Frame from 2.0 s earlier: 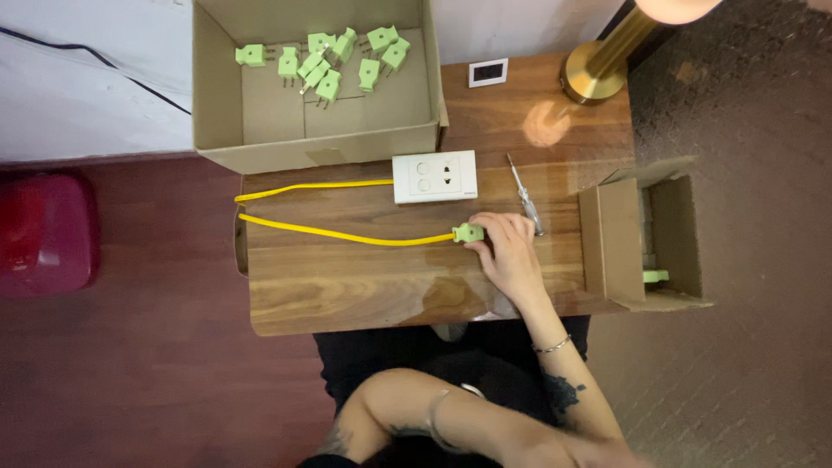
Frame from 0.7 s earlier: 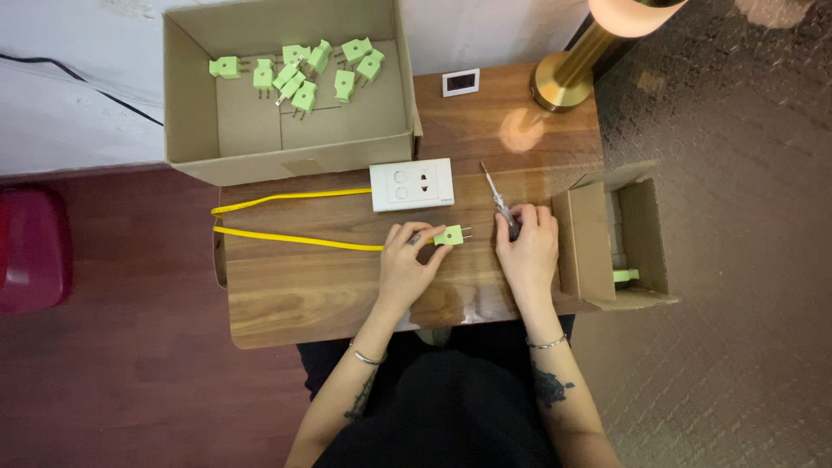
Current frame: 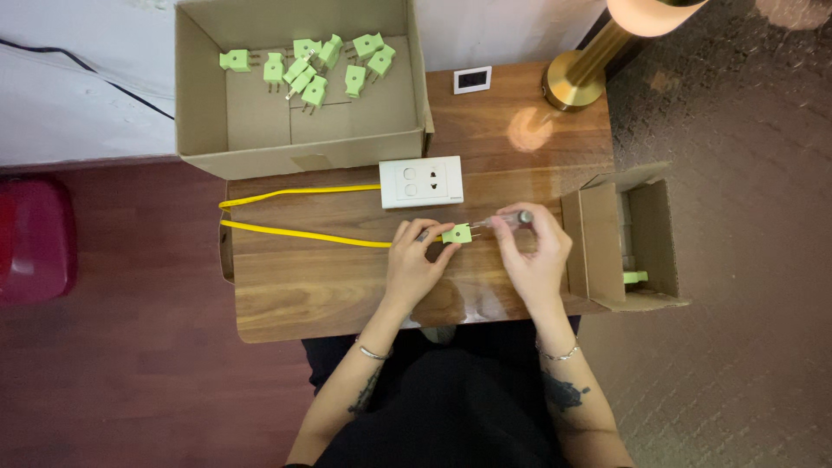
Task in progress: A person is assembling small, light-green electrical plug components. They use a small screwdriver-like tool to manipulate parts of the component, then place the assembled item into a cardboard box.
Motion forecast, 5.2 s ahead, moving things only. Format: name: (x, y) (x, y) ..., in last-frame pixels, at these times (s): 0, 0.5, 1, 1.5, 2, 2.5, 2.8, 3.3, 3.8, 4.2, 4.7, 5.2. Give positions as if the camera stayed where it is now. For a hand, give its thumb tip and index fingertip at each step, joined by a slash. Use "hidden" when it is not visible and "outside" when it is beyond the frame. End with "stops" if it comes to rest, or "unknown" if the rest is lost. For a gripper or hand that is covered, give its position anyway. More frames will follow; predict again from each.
clear-handled tester screwdriver: (503, 221) (483, 222) (474, 221) (473, 232) (471, 231) (467, 235) (466, 225) (465, 230) (467, 239) (462, 230) (472, 231) (477, 231)
right hand: (493, 217)/(502, 213) (466, 222)/(476, 219) (459, 224)/(470, 220) (480, 237)/(457, 227) (459, 235)/(463, 225) (448, 245)/(455, 225) (465, 226)/(446, 218) (458, 234)/(454, 227) (451, 247)/(458, 227) (466, 232)/(450, 221) (463, 235)/(457, 227) (457, 240)/(466, 226)

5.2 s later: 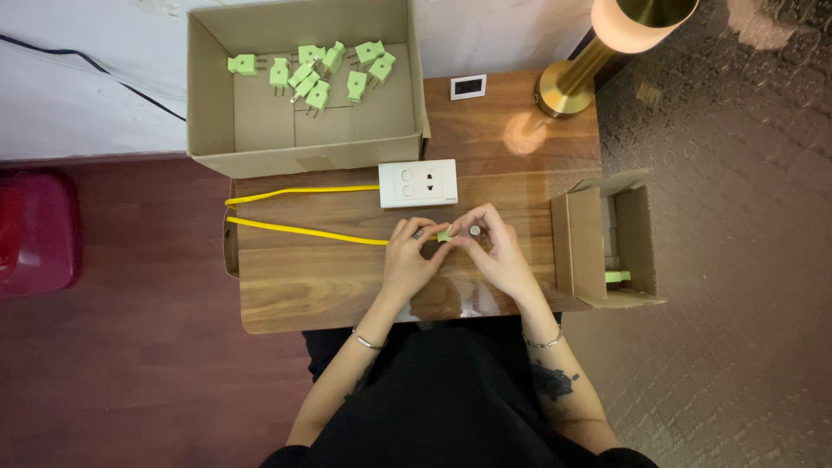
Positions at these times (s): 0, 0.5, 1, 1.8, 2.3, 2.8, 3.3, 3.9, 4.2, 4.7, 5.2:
clear-handled tester screwdriver: (469, 231) (464, 225) (461, 227) (463, 224) (467, 228) (462, 221) (458, 229) (467, 225) (467, 219) (472, 220) (516, 206)
right hand: (450, 239)/(459, 227) (455, 235)/(452, 203) (462, 228)/(448, 221) (462, 226)/(448, 218) (447, 236)/(451, 223) (460, 229)/(450, 203) (453, 236)/(448, 226) (450, 234)/(453, 221) (458, 226)/(454, 210) (459, 226)/(460, 208) (508, 207)/(516, 206)

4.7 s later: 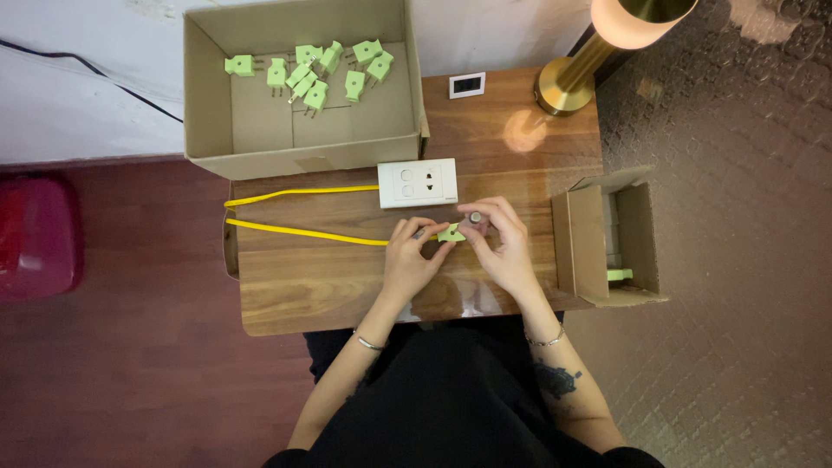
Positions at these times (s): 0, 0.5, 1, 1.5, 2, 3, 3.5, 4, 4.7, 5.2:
clear-handled tester screwdriver: (472, 220) (516, 205) (499, 189) stops
light-green plug cover: (451, 233) (452, 232) (452, 232) (452, 232) (452, 236) (451, 245) (451, 245) (466, 220) (462, 226) (460, 226)
small metal plug prong: hidden (470, 233) (470, 234) (471, 234) (470, 237) (469, 249) stops
left hand: (452, 245)/(448, 228) (453, 244)/(448, 228) (453, 244)/(449, 227) (451, 245)/(448, 226) (448, 249)/(448, 228) (432, 254)/(432, 242) stops
right hand: (459, 225)/(459, 207) (509, 206)/(516, 205) (505, 209)/(500, 205) (479, 228)/(475, 224) (485, 225)/(475, 222) (454, 255)/(458, 238) (455, 256)/(457, 237) (470, 233)/(473, 211) (472, 231)/(464, 220) (469, 231)/(460, 225)

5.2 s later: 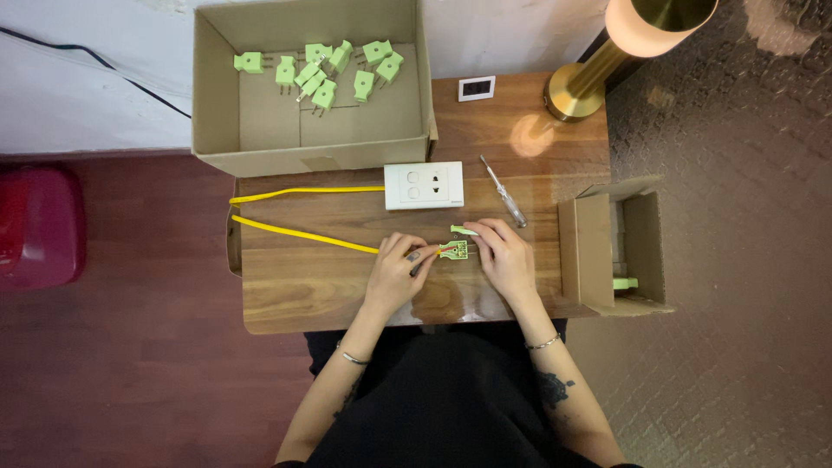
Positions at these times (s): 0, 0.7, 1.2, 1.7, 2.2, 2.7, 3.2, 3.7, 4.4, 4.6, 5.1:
right hand: (474, 235)/(465, 229) (478, 232)/(472, 225) (479, 243)/(474, 243) (475, 246)/(474, 246) (486, 238)/(485, 237) (480, 246)/(480, 244) (473, 259)/(473, 253) (480, 247)/(480, 246) (483, 245)/(482, 238) (468, 258)/(468, 239) (463, 261)/(464, 242)

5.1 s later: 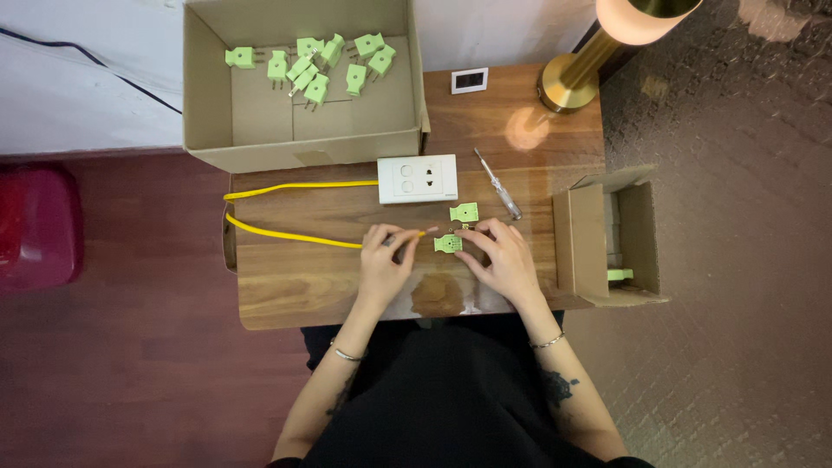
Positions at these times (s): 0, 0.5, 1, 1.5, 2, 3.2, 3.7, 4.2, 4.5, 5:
left hand: (416, 241)/(418, 237) (423, 212)/(421, 213) (410, 214)/(411, 214) (413, 225)/(415, 217) (444, 258)/(443, 236) stops
right hand: (458, 254)/(458, 234) (457, 253)/(458, 233) (457, 252)/(458, 234) (457, 254)/(458, 234) (457, 255)/(457, 236) (469, 245)/(469, 243) (466, 251)/(465, 247) (465, 251)/(465, 247) (467, 249)/(465, 244) (478, 232)/(477, 227)

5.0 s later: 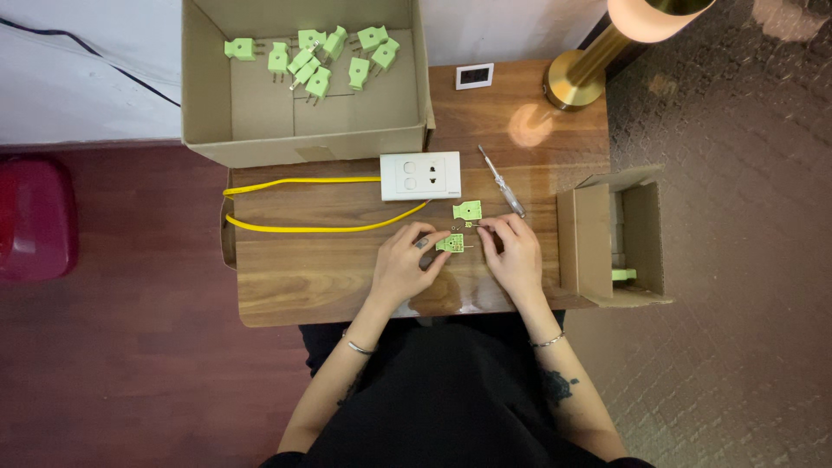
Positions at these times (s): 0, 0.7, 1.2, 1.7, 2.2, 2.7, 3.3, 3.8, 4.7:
light-green plug cover: (467, 211) (467, 211) (467, 211) (468, 210) (466, 212) (472, 214) (474, 213) (476, 214) (451, 244)
right hand: (481, 231)/(481, 226) (471, 240)/(471, 239) (471, 239)/(470, 239) (481, 226)/(476, 213) (474, 224)/(470, 207) (484, 215)/(479, 204) (475, 227)/(482, 207) (475, 229)/(483, 208) (456, 256)/(455, 236)

